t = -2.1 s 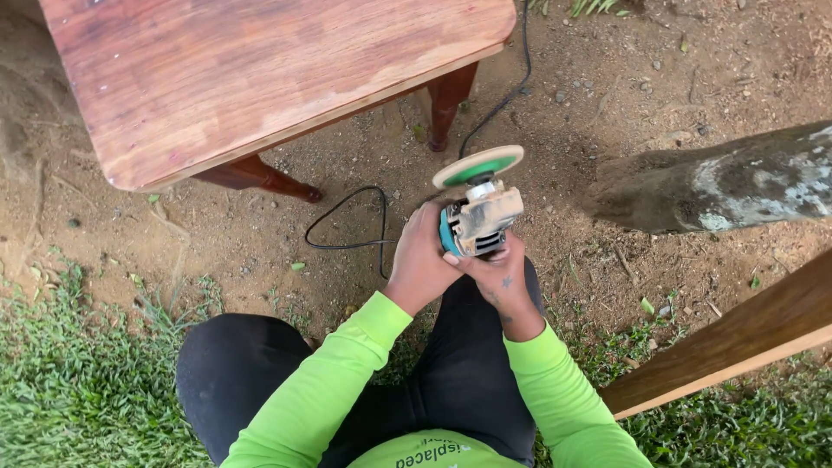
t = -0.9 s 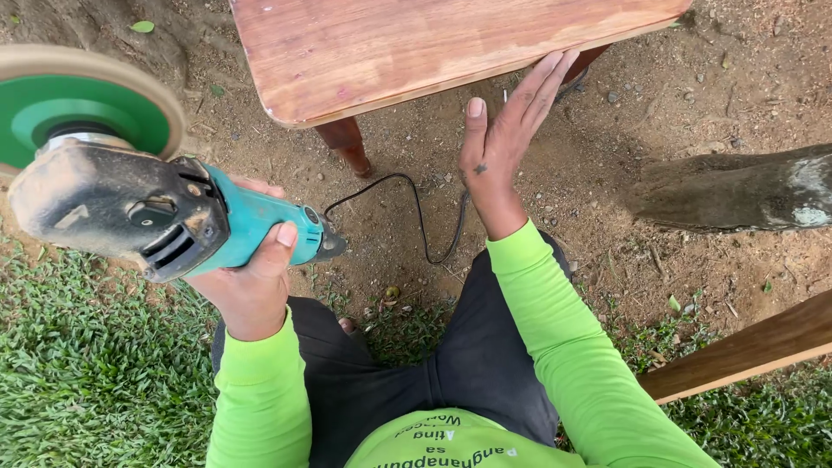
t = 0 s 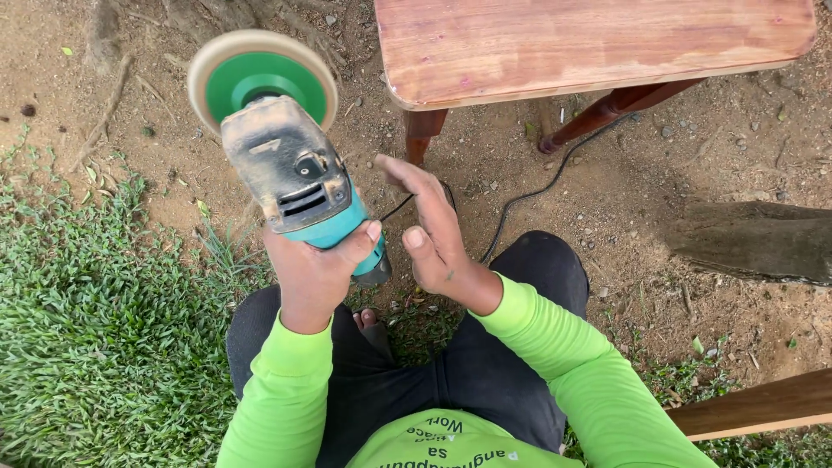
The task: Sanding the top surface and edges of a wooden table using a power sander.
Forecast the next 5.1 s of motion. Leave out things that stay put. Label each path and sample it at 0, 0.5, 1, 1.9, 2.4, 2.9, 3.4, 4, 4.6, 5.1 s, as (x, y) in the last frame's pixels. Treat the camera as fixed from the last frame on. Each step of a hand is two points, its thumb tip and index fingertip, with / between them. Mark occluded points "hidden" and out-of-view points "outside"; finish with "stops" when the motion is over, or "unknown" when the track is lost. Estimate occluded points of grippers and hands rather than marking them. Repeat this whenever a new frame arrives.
teal power sander with green disc: (293, 175) (319, 185) (331, 181) (352, 181) (340, 185) (320, 200) (301, 191) (296, 188) (295, 187) (255, 181)
left hand: (376, 225)/(348, 195) (377, 239)/(358, 206) (381, 242)/(365, 205) (406, 240)/(377, 194) (397, 243)/(383, 215) (387, 249)/(368, 207) (368, 248)/(348, 201) (372, 226)/(349, 194) (369, 219)/(343, 200) (328, 209)/(301, 190)
right hand: (412, 231)/(399, 155) (332, 300)/(351, 198) (332, 304)/(351, 201) (358, 300)/(370, 206) (354, 305)/(375, 197) (345, 315)/(359, 194) (357, 315)/(360, 198) (482, 114)/(477, 115) (444, 119)/(431, 129) (416, 98)/(409, 115)

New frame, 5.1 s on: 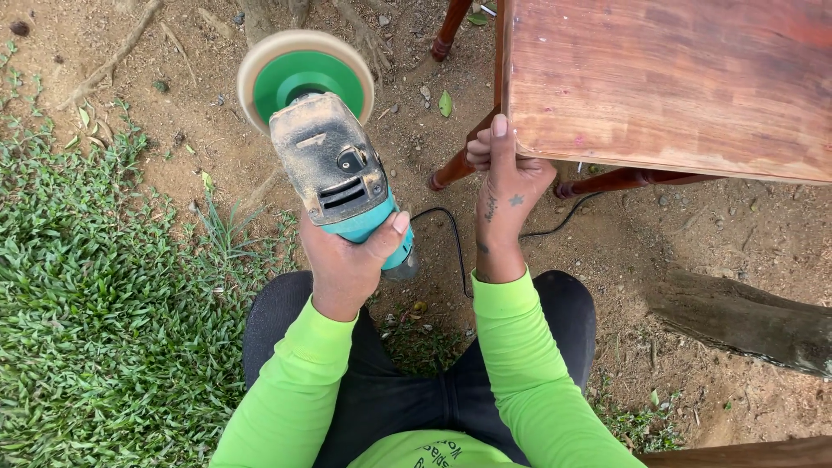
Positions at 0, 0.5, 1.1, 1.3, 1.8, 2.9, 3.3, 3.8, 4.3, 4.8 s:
teal power sander with green disc: (333, 169) (352, 155) (451, 207) (447, 203) (456, 208) (480, 216) (484, 215) (486, 215) (503, 218) (448, 226)
left hand: (405, 217)/(376, 189) (412, 208)/(385, 179) (486, 267)/(457, 214) (488, 267)/(463, 220) (496, 268)/(471, 223) (519, 276)/(483, 224) (522, 277)/(486, 225) (525, 277)/(487, 226) (536, 277)/(499, 227) (500, 283)/(471, 248)
right hand: (504, 122)/(484, 134) (512, 183)/(487, 174) (439, 318)/(453, 216) (443, 314)/(456, 218) (451, 318)/(469, 219) (485, 324)/(477, 235) (490, 324)/(479, 236) (494, 323)/(483, 235) (512, 320)/(495, 231) (465, 337)/(464, 229)

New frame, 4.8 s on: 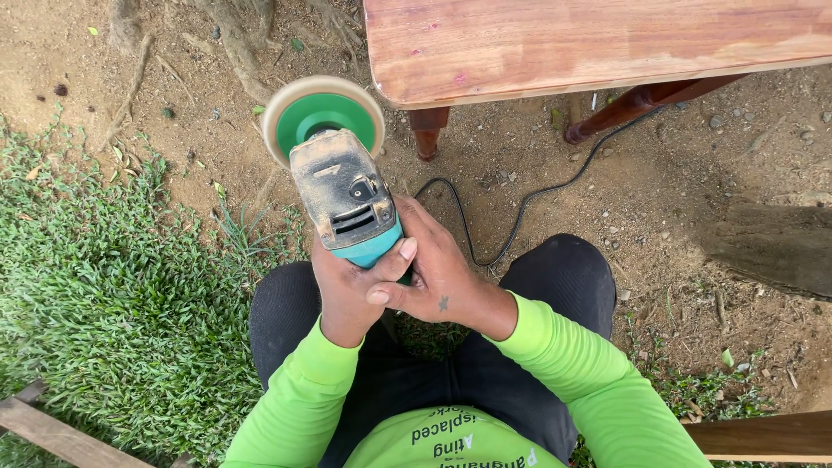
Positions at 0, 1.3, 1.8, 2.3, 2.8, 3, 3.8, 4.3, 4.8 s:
teal power sander with green disc: (342, 192) (387, 180) (387, 178) (397, 177) (434, 177) (423, 187) (406, 175) (343, 193) (216, 208)
left hand: (411, 242)/(385, 211) (447, 241)/(407, 194) (445, 239)/(411, 197) (455, 239)/(415, 193) (485, 238)/(442, 190) (484, 246)/(442, 197) (462, 230)/(422, 188) (432, 239)/(400, 198) (312, 234)/(268, 196)
right hand: (369, 301)/(376, 194) (408, 292)/(405, 200) (410, 290)/(404, 199) (420, 288)/(415, 194) (452, 285)/(442, 191) (445, 296)/(445, 191) (423, 280)/(423, 190) (494, 205)/(516, 125) (424, 157)/(433, 92)

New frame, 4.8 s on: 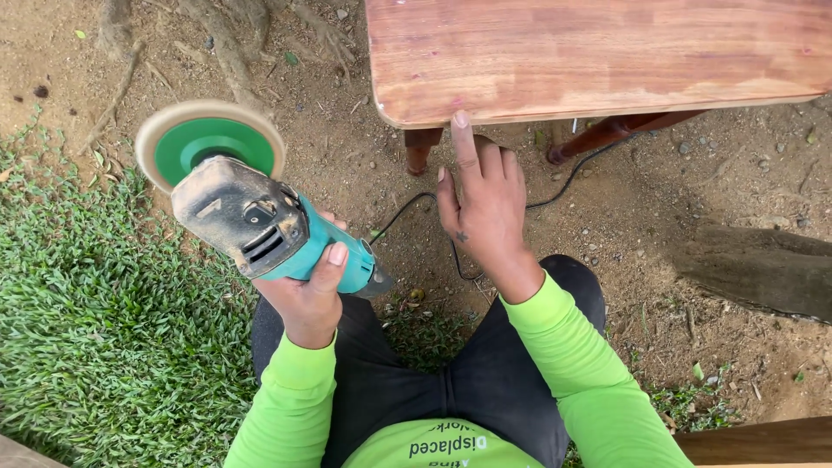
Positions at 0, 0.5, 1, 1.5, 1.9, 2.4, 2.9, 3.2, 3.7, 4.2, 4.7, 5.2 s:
teal power sander with green disc: (247, 218) (210, 203) (247, 185) (292, 168) (315, 156) (320, 167) (306, 235) (302, 304) (325, 280) (345, 235) (343, 219) (341, 217)
left hand: (342, 246)/(297, 207) (292, 231)/(267, 204) (316, 218)/(300, 193) (347, 205)/(333, 184) (366, 191)/(351, 173) (371, 198)/(343, 176) (381, 252)/(353, 233) (398, 321)/(353, 292) (396, 317)/(356, 281) (408, 286)/(366, 241) (407, 275)/(365, 232) (404, 272)/(363, 227)
right hand: (448, 173)/(468, 112) (445, 154)/(462, 102) (577, 131)/(645, 89) (677, 135)/(784, 83) (689, 152)/(806, 102) (651, 159)/(766, 107) (529, 183)/(595, 132) (449, 321)/(420, 253) (368, 388)/(336, 281) (367, 343)/(355, 251) (367, 331)/(353, 237) (363, 327)/(353, 239)

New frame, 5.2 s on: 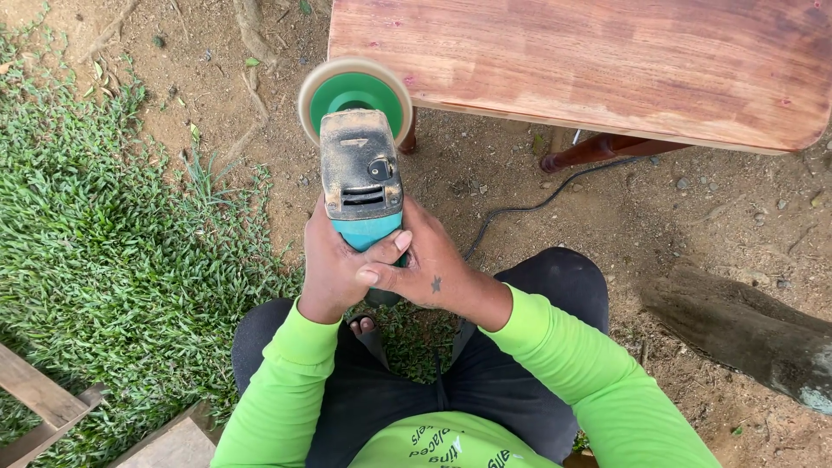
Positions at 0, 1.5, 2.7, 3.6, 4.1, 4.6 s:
teal power sander with green disc: (360, 170) (371, 175) (386, 173) (366, 175) (406, 181) (473, 217)
left hand: (408, 235)/(377, 185) (414, 239)/(386, 190) (426, 240)/(397, 186) (412, 240)/(382, 193) (443, 245)/(414, 190) (499, 280)/(465, 222)
right hand: (360, 276)/(364, 194) (367, 283)/(373, 192) (376, 281)/(385, 189) (361, 281)/(369, 188) (393, 283)/(403, 193) (451, 314)/(452, 233)

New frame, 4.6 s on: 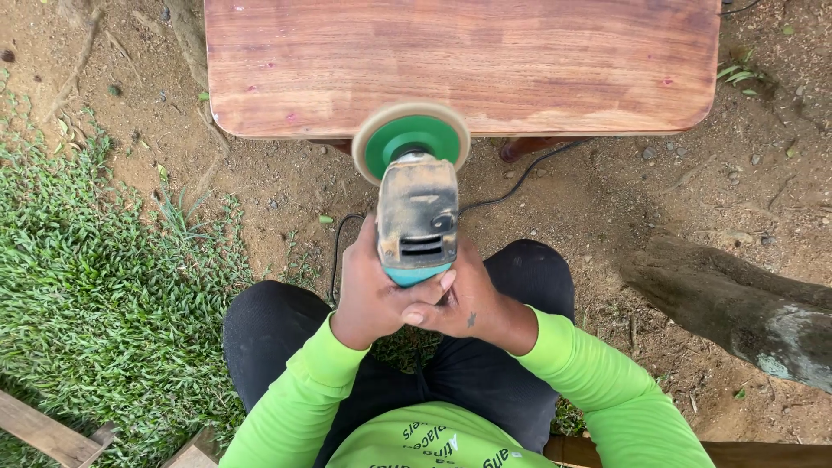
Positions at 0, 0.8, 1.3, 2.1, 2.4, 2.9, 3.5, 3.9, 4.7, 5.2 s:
teal power sander with green disc: (417, 214) (357, 217) (393, 205) (487, 202) (555, 205) (572, 255) (243, 263) (237, 247) (114, 231) (125, 249)
reddish wooden table: (462, 52) (462, 52) (462, 52) (462, 52) (462, 52) (462, 52) (462, 52) (462, 52) outside outside
left hand: (450, 276)/(412, 221) (406, 272)/(371, 220) (441, 262)/(401, 207) (522, 262)/(477, 214) (579, 268)/(528, 215) (583, 316)/(547, 256) (341, 287)/(283, 242) (321, 277)/(279, 235) (205, 246)/(128, 188) (233, 280)/(143, 212)
right hand: (405, 316)/(401, 234) (360, 313)/(365, 222) (393, 301)/(394, 213) (476, 293)/(466, 223) (536, 294)/(518, 224) (587, 350)/(549, 256) (478, 155)/(526, 108) (370, 275)/(362, 222) (614, 86)/(684, 28) (526, 144)/(563, 114)

